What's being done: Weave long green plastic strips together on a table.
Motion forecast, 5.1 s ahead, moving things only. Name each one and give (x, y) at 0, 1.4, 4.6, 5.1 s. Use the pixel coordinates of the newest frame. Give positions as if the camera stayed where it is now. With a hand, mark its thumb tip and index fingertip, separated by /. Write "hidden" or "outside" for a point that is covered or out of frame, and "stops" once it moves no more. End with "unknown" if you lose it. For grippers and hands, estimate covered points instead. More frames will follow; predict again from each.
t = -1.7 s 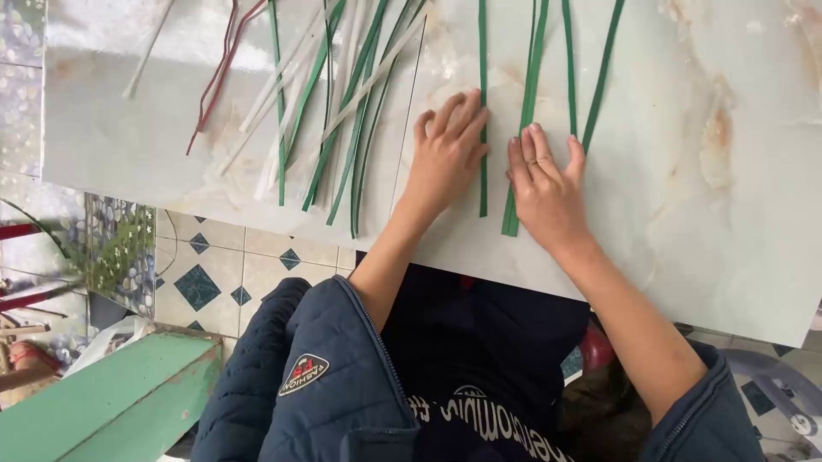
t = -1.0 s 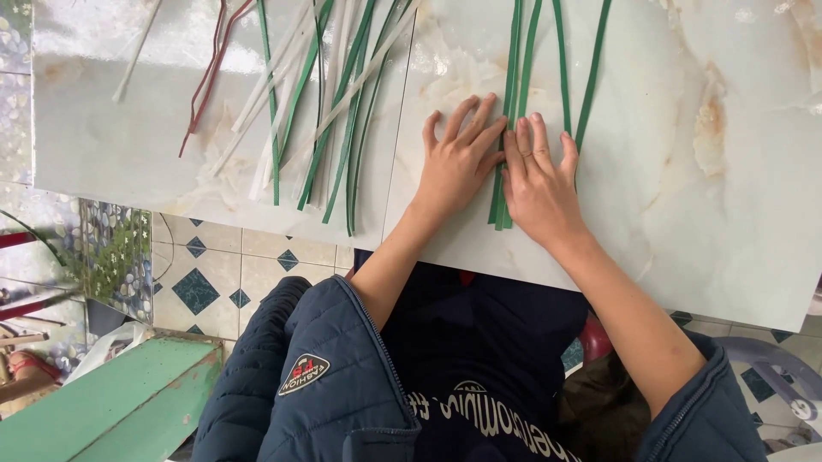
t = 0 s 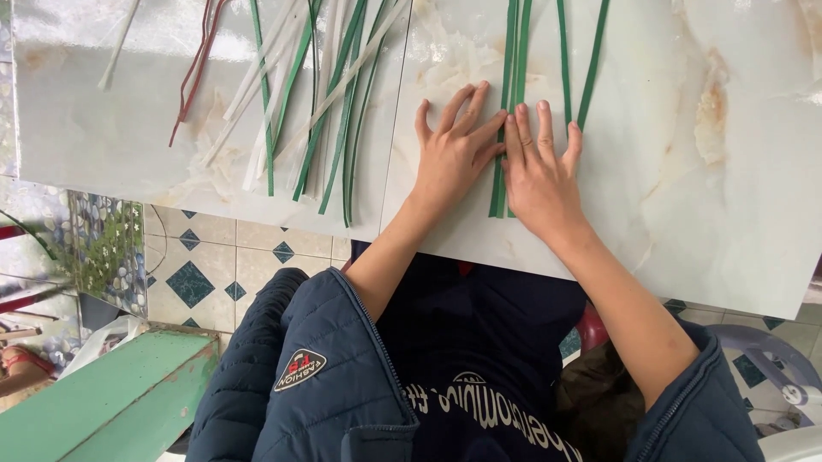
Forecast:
left hand: (502, 140)/(502, 119) (517, 71)/(521, 55) unknown
right hand: (505, 154)/(509, 117) (491, 163)/(508, 120) (492, 172)/(509, 125) (492, 170)/(507, 127)

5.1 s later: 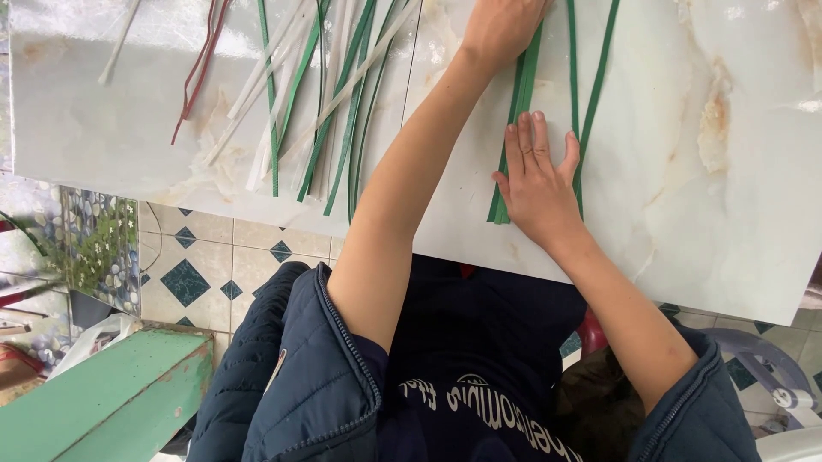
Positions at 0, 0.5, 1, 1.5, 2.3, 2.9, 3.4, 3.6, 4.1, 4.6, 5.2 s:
long green plastic strip: (518, 77) (517, 76) (510, 118) (512, 127) (510, 137) stops
long green plastic strip: (523, 80) (523, 78) (516, 113) (517, 128) (516, 137) stops
long light green plastic strip: (529, 80) (528, 78) (524, 107) (524, 128) (522, 138) (521, 135) stops
long green plastic strip: (574, 77) (574, 77) (574, 77) (576, 84) (534, 106) (529, 130) (534, 115) (533, 115) (531, 118) stops
right hand: (493, 171)/(509, 128) (497, 169)/(510, 126) (498, 169)/(511, 127) (585, 127)/(582, 122) (555, 57)/(554, 66) (552, 74)/(553, 82) (522, 136)/(542, 87) (519, 140)/(543, 81) (520, 135)/(539, 89) (525, 134)/(542, 88) (599, 132)/(599, 109)

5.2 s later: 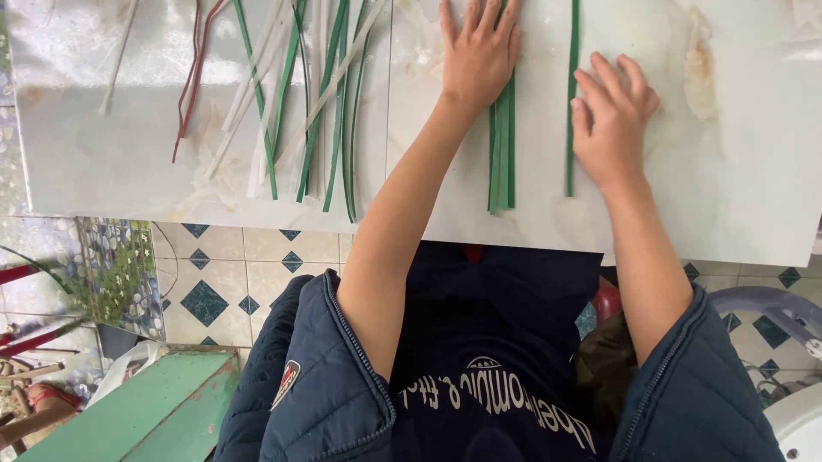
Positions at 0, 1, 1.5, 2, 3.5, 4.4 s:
long green plastic strip: (493, 115) (495, 119) (494, 114) (494, 111) (488, 63) (487, 64)
long green plastic strip: (498, 115) (500, 119) (500, 114) (500, 111) (492, 63) (497, 65)
long light green plastic strip: (505, 109) (508, 113) (507, 108) (507, 105) (544, 65) (533, 67)
long green plastic strip: (511, 96) (514, 100) (514, 95) (512, 91) (546, 64) (558, 67)
long dark green plastic strip: (573, 62) (520, 79) (521, 76) (518, 74) (552, 65) (589, 71)
left hand: (515, 23)/outside (530, 29)/outside (528, 28)/outside (527, 27)/outside (501, 173)/(508, 138) (500, 171)/(516, 136)
right hand: (581, 96)/(578, 74) (528, 111)/(522, 93) (521, 115)/(523, 89) (484, 141)/(521, 91) (515, 168)/(517, 155) (517, 167)/(527, 151)

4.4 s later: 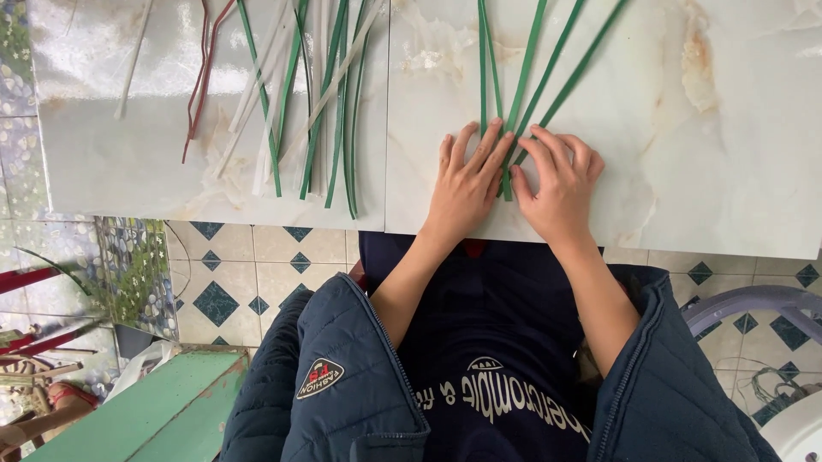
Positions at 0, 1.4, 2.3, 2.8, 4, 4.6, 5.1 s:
long green plastic strip: (483, 64) (468, 60) (457, 57) (447, 58) stops
long green plastic strip: (493, 64) (476, 60) (474, 58) (477, 59) (471, 54) stops
long light green plastic strip: (527, 64) (513, 56) (513, 56) (513, 56) (500, 50) (621, 61) (640, 71)
long green plastic strip: (552, 64) (569, 56) (571, 54) (570, 55) (530, 54) stops
long dark green plastic strip: (582, 67) (609, 60) (614, 61) (614, 58) (599, 61) (589, 55) (589, 55)
left hand: (499, 169)/(513, 134) (484, 138)/(486, 123) (463, 140)/(479, 106) (477, 146)/(479, 111) (471, 139)/(470, 108) (531, 156)/(543, 154) (519, 171)/(533, 168)
right hand: (515, 164)/(524, 148) (494, 151)/(496, 130) (495, 135)/(500, 111) (515, 132)/(519, 106) (523, 146)/(537, 123) (638, 146)/(620, 117) (557, 133)/(584, 113)

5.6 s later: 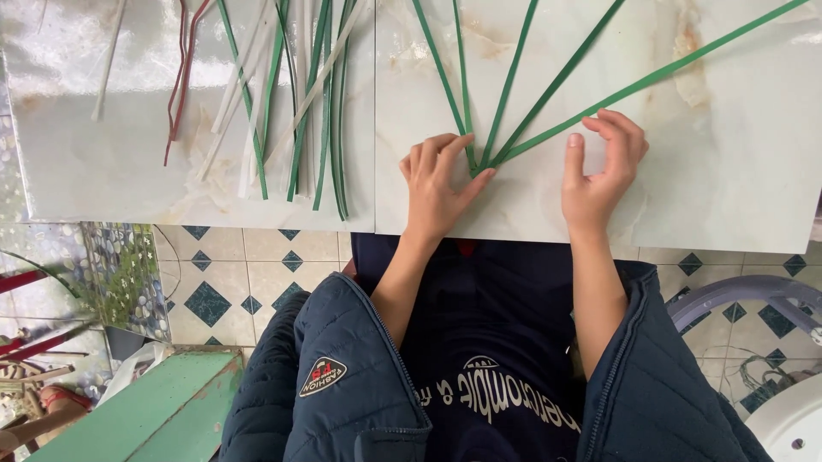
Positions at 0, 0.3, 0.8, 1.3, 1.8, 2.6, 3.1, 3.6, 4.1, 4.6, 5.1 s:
left hand: (491, 170)/(471, 138) (473, 158)/(459, 132) (474, 155)/(465, 136) (471, 155)/(465, 138) (470, 155)/(465, 138) (423, 150)/(428, 124) (385, 159)/(388, 125) (383, 160)/(389, 127) (383, 160)/(390, 127) (382, 161)/(389, 127) (379, 168)/(395, 127)
right hand: (572, 132)/(581, 125) (586, 131)/(592, 121) (588, 131)/(592, 122) (586, 132)/(588, 123) (586, 132)/(588, 124) (467, 190)/(484, 157) (435, 215)/(452, 171) (429, 213)/(453, 169) (430, 213)/(452, 169) (430, 213)/(452, 166) (432, 214)/(465, 225)

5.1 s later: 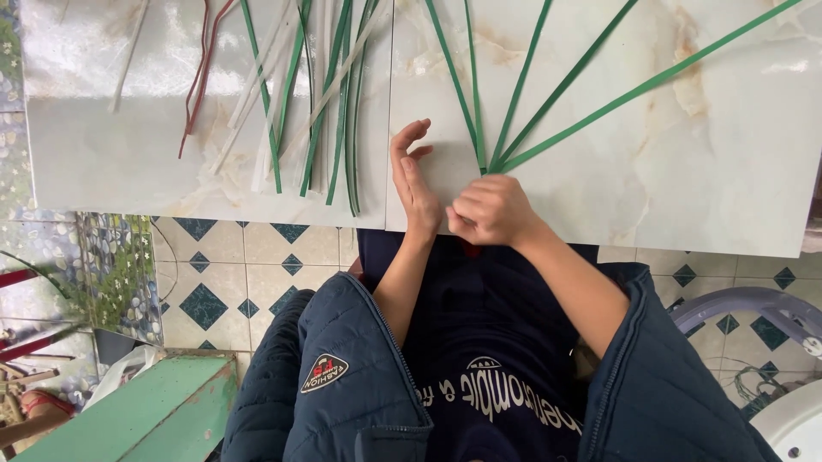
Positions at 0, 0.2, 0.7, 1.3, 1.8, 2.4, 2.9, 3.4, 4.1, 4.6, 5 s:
left hand: (400, 160)/(415, 124) (411, 166)/(426, 125) (486, 179)/(485, 160) (514, 230)/(514, 187) (512, 219)/(513, 185) (512, 221)/(512, 186) (511, 222)/(514, 187) (476, 215)/(452, 143) (408, 159)/(409, 115) (412, 149)/(419, 114) (424, 147)/(429, 112)
right hand: (447, 210)/(477, 222) (435, 205)/(463, 204) (440, 206)/(467, 201) (441, 212)/(469, 207) (439, 204)/(465, 198) (443, 204)/(469, 198) (447, 205)/(471, 199) (461, 204)/(481, 204) (562, 146)/(559, 142) (611, 47)/(495, 44) outside/(404, 24)

